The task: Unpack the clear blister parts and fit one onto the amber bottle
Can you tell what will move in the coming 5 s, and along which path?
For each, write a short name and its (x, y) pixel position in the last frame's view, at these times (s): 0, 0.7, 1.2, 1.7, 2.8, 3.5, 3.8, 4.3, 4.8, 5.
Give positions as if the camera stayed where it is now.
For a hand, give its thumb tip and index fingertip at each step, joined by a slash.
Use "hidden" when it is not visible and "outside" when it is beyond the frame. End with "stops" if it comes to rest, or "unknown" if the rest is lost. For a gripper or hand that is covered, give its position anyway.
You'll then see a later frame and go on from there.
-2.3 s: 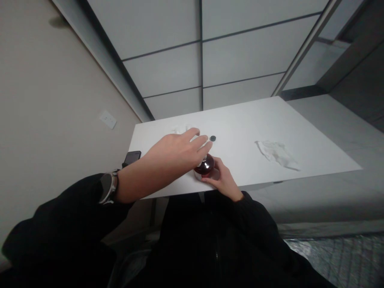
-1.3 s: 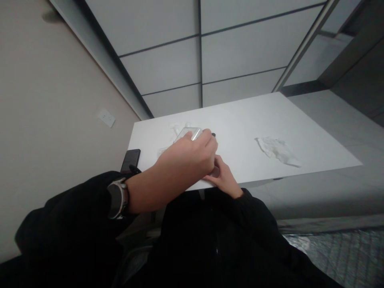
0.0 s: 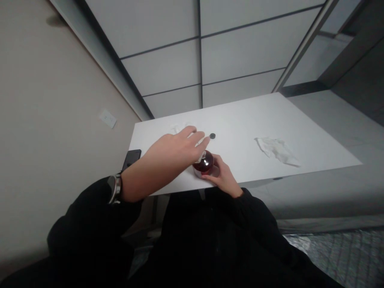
clear square bottle: (192, 140) (182, 178) (180, 175) (176, 155) (181, 148) (190, 147) (193, 146) (196, 147) stops
left hand: (190, 150)/(202, 142) (187, 190)/(171, 166) (177, 189)/(165, 163) (176, 170)/(154, 142) (186, 164)/(179, 128) (190, 160)/(194, 127) (193, 155)/(200, 129) (202, 157)/(206, 133) (195, 152)/(207, 131) (197, 152)/(209, 132)

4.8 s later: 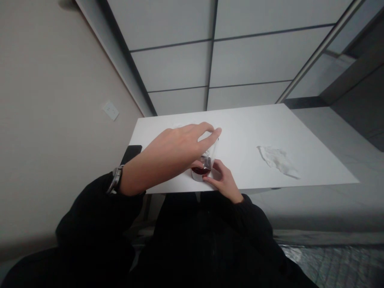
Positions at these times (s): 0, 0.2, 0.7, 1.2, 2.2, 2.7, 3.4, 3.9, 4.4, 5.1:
clear square bottle: (203, 148) (204, 148) (203, 147) (201, 148) (183, 136) (187, 144) (189, 149) stops
crumpled white tissue: (278, 161) (278, 161) (278, 161) (278, 161) (278, 161) (278, 161) (278, 161) (268, 154) (265, 153) (255, 159)
left hand: (202, 153)/(216, 134) (203, 154)/(217, 135) (206, 155)/(219, 135) (203, 155)/(214, 130) (181, 147)/(177, 129) (188, 153)/(190, 136) (172, 161)/(165, 135) (173, 159)/(165, 141) (174, 160)/(163, 138) (172, 160)/(156, 136)
right hand: (201, 177)/(204, 161) (200, 178)/(204, 161) (201, 177)/(204, 162) (201, 177)/(205, 160) outside unknown

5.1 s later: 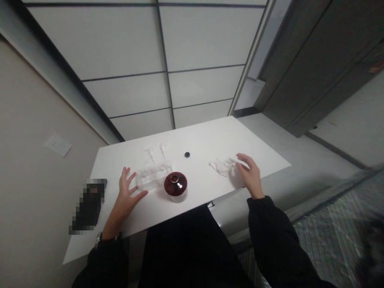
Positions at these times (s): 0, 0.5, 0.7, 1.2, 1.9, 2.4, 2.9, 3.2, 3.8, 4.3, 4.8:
amber round bottle: (176, 186) (176, 186) (176, 186) (176, 186) (176, 186) (176, 186) (176, 186) (176, 186) (179, 187) (200, 176) (207, 175)
clear square bottle: (146, 178) (146, 178) (146, 178) (146, 177) (146, 177) (146, 178) (146, 178) (147, 178) (149, 181) (147, 184) (177, 197)
crumpled white tissue: (224, 167) (217, 167) (217, 167) (227, 157) (232, 165) (235, 163) (223, 162) (226, 159) (229, 155) stops
left hand: (147, 189)/(125, 166) (144, 185)/(126, 167) (143, 185)/(126, 167) (144, 185)/(129, 168) (145, 186)/(132, 168) (145, 185)/(132, 168) (145, 186)/(134, 169) (147, 187)/(134, 169) (150, 190)/(141, 171) (147, 194)/(138, 177) (174, 210)/(164, 189)
right hand: (234, 162)/(235, 155) (228, 160)/(225, 160) (222, 161)/(224, 159) (235, 144)/(236, 148) (240, 151)/(242, 147) (243, 160)/(243, 161) (223, 161)/(224, 160) (228, 157)/(226, 156) (170, 201)/(179, 174) (191, 185)/(200, 167) (197, 186)/(206, 164)

